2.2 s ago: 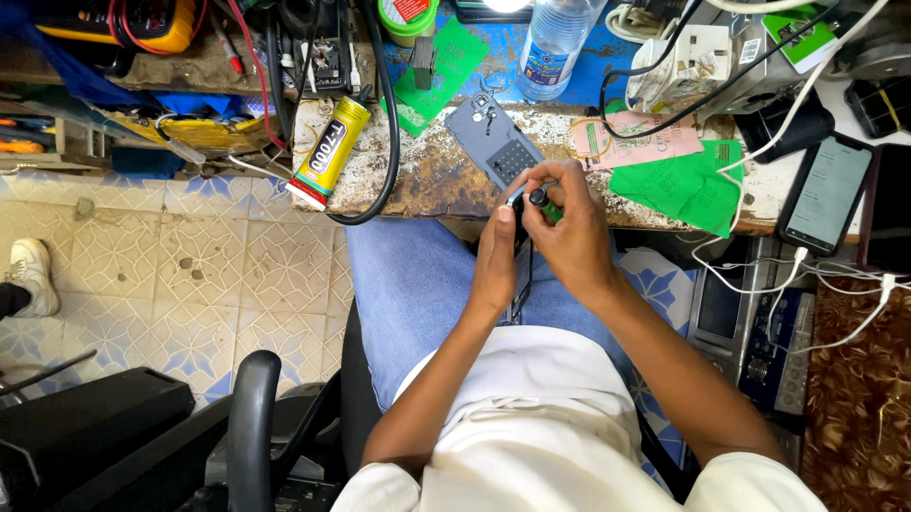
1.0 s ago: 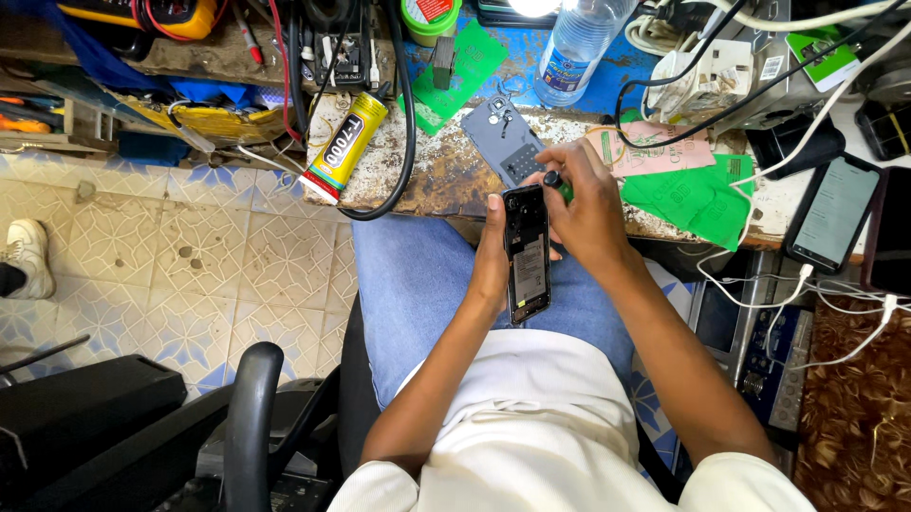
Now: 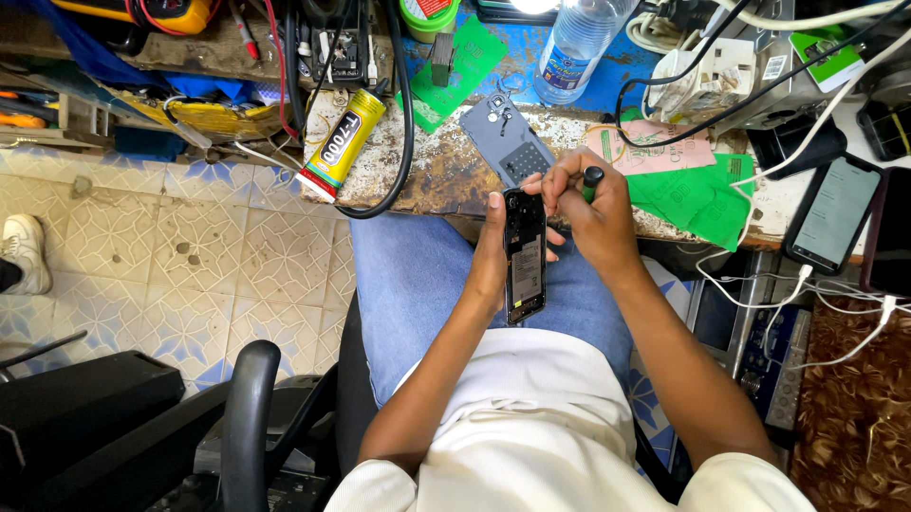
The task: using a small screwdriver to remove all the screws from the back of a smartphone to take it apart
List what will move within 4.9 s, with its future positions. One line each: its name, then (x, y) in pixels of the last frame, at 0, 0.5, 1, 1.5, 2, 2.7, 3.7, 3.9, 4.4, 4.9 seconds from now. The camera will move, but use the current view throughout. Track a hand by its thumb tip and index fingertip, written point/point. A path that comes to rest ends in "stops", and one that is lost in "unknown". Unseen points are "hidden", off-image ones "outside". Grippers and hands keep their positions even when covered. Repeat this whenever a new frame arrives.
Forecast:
black smartphone with exposed battery: (524, 256) (522, 249) (519, 244) (515, 208) (525, 165) (529, 163) (474, 225) (472, 234) (500, 264) (511, 274)
small green screwdriver: (587, 195) (577, 173) (559, 171) (569, 161) (570, 177) (560, 179) (550, 136) (558, 135) (614, 186) (581, 239)
left hand: (496, 180)/(555, 193) (492, 180)/(553, 193) (484, 180)/(548, 197) (520, 151)/(526, 138) (553, 162)/(520, 113) (557, 166)/(529, 117) (461, 165)/(485, 146) (446, 178)/(482, 156) (458, 205)/(526, 185) (471, 218)/(542, 197)
right hand: (557, 187)/(559, 193) (550, 171)/(550, 157) (528, 180)/(521, 161) (535, 145)/(533, 141) (551, 139)/(540, 133) (549, 142)/(538, 136) (540, 143)/(545, 139) (549, 147)/(549, 140) (579, 169)/(564, 158) (590, 232)/(616, 220)

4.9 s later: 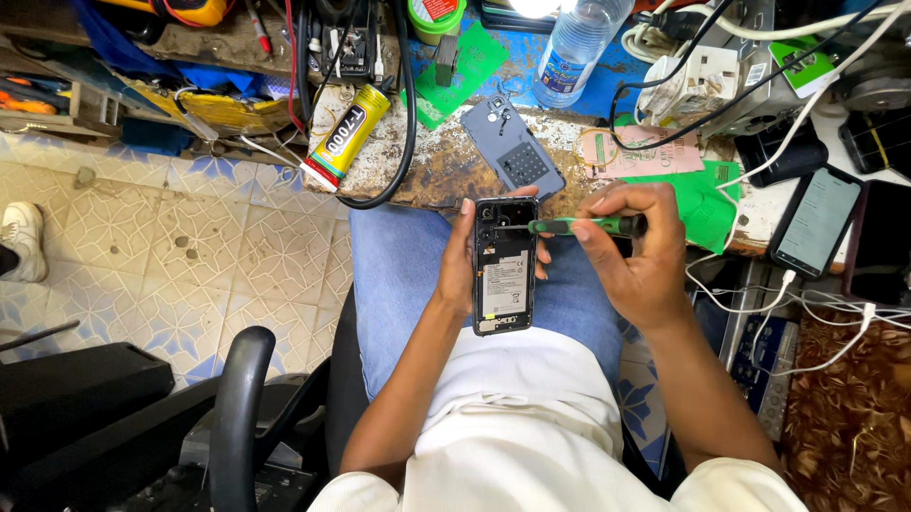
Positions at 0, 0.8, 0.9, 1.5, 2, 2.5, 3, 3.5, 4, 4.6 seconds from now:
black smartphone with exposed battery: (505, 265) (496, 262) (499, 263) (503, 264) (507, 267) (509, 268) (508, 267) (504, 262) (509, 227) (514, 226)
small green screwdriver: (572, 226) (555, 221) (558, 222) (558, 218) (560, 219) (564, 221) (563, 218) (581, 198) (590, 176) (600, 183)
left hand: (468, 208)/(537, 192) (472, 206)/(520, 184) (477, 207)/(518, 186) (477, 201)/(526, 184) (480, 202)/(532, 188) (481, 201)/(536, 189) (480, 200)/(537, 190) (469, 197)/(529, 188) (469, 175)/(536, 172) (473, 157)/(546, 158)
right hand: (580, 219)/(605, 209) (558, 223)/(567, 219) (566, 223)/(568, 222) (563, 225)/(558, 188) (557, 232)/(559, 196) (559, 228)/(556, 213) (566, 222)/(561, 215) (588, 202)/(586, 198) (591, 180)/(589, 172) (602, 186)/(601, 181)

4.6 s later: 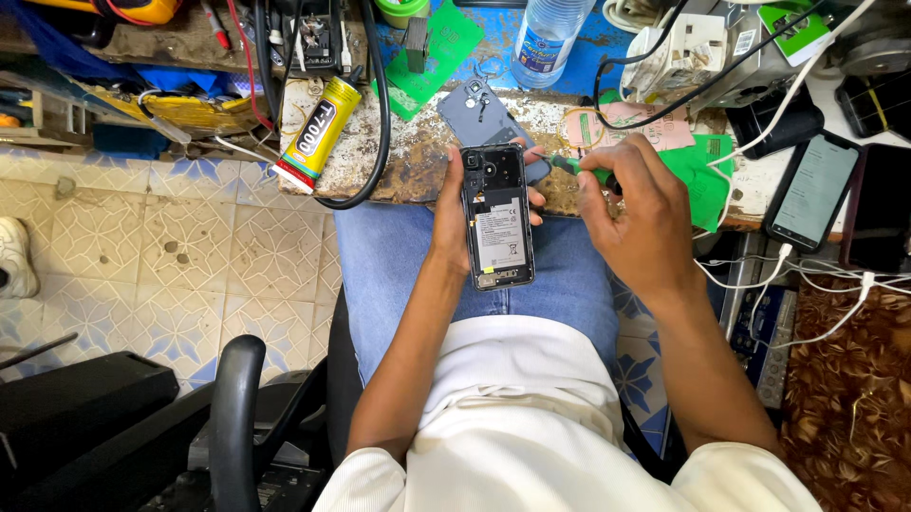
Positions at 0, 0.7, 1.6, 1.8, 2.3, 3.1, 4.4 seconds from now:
black smartphone with exposed battery: (498, 216) (489, 220) (461, 187) (455, 185) stops
small green screwdriver: (582, 169) (541, 224) (550, 280) (540, 281) (521, 271) (521, 269) (520, 262)
left hand: (449, 147)/(528, 141) (431, 161)/(516, 142) (397, 172)/(490, 126) (389, 174)/(480, 124) (382, 173)/(477, 133) (396, 168)/(497, 158) (408, 169)/(473, 132)
right hand: (585, 172)/(583, 167) (555, 245)/(553, 233) (570, 289)/(555, 279) (558, 285)/(542, 278) (533, 270)/(526, 267) (534, 273)/(539, 263) (513, 293)/(515, 247)

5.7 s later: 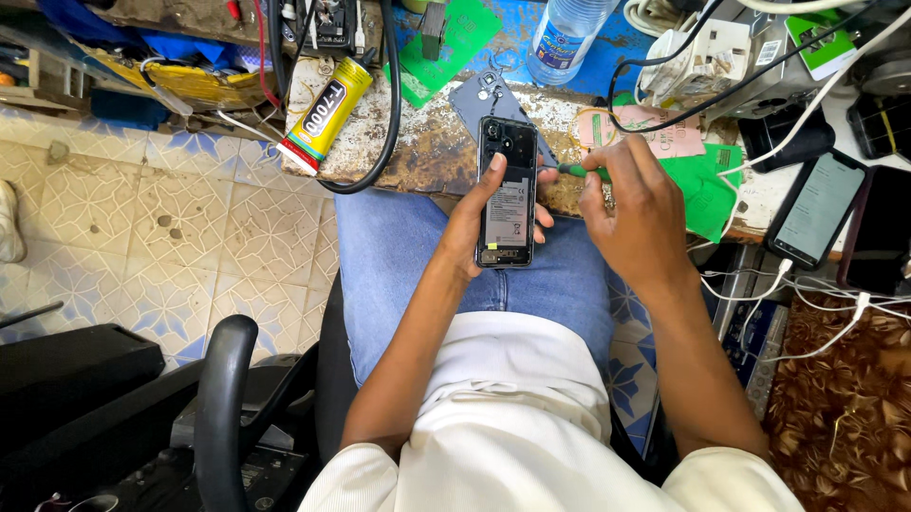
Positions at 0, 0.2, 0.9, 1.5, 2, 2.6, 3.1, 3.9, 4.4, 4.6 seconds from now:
black smartphone with exposed battery: (507, 192) (506, 191) (463, 178) (454, 175) (450, 173) (457, 174) stops
small green screwdriver: (587, 172) (591, 173) (548, 250) (550, 242) (527, 250) (536, 246) (529, 253) (534, 257) (540, 248) (586, 206)
left hand: (496, 159)/(543, 159) (496, 158)/(544, 159) (428, 155)/(498, 121) (416, 157)/(486, 117) (416, 158)/(474, 114) (420, 156)/(483, 116) (414, 158)/(479, 117) (418, 157)/(484, 120) (418, 156)/(482, 120) (423, 154)/(479, 125)
right hand: (595, 176)/(591, 167) (600, 180)/(596, 171) (559, 246)/(548, 246) (566, 237)/(555, 237) (535, 264)/(515, 239) (550, 264)/(537, 245) (545, 269)/(529, 249) (545, 265)/(535, 249) (562, 260)/(549, 252) (610, 212)/(597, 205)

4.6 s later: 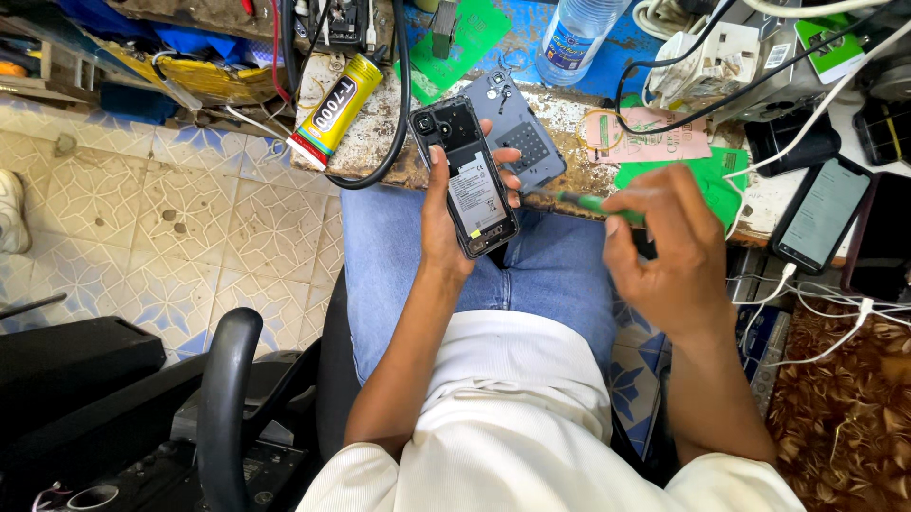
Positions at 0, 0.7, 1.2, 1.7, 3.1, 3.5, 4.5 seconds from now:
black smartphone with exposed battery: (464, 176) (520, 193) (491, 179) (473, 175) (463, 169) (463, 170) (516, 193)
small green screwdriver: (595, 205) (597, 170) (591, 232) (585, 237) (572, 237) (571, 232) (606, 171)
left hand: (433, 152)/(488, 125) (518, 165)/(556, 159) (464, 149)/(528, 132) (431, 154)/(502, 120) (432, 157)/(485, 112) (431, 156)/(484, 113) (511, 163)/(553, 155)
right hand: (618, 211)/(606, 204) (609, 180)/(604, 167) (607, 231)/(601, 230) (599, 235)/(593, 236) (580, 243)/(583, 234) (578, 243)/(580, 226) (620, 179)/(613, 167)

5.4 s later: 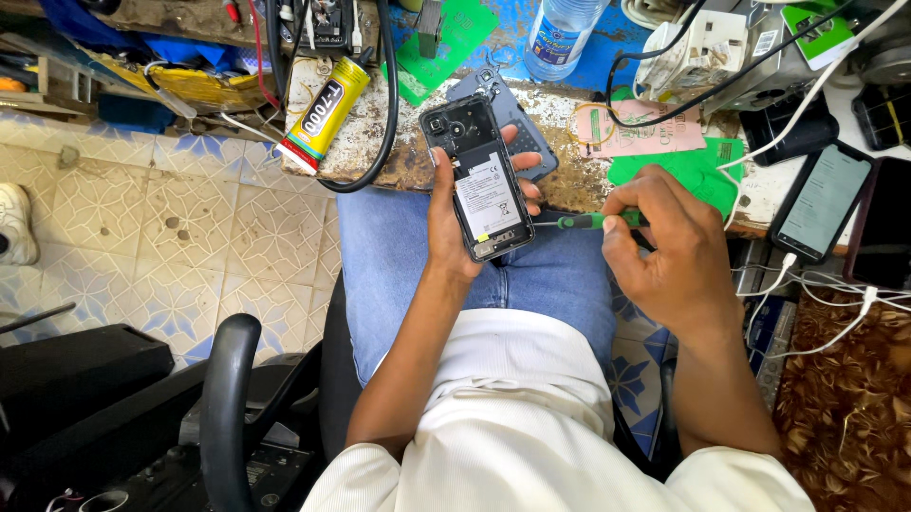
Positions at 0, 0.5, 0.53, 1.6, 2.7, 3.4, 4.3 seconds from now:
black smartphone with exposed battery: (477, 176) (471, 175) (471, 175) (459, 175) (456, 174) (462, 177) (503, 188)
small green screwdriver: (595, 220) (590, 222) (590, 222) (584, 220) (579, 213) (607, 180) (603, 181)
left hand: (434, 153)/(512, 130) (430, 156)/(503, 126) (430, 155)/(503, 126) (430, 165)/(483, 120) (431, 159)/(478, 123) (449, 156)/(488, 129) (490, 160)/(539, 149)
right hand: (611, 217)/(604, 216) (607, 217)/(601, 218) (607, 217)/(601, 217) (567, 239)/(585, 209) (563, 232)/(574, 197) (627, 188)/(618, 177) (611, 182)/(608, 177)

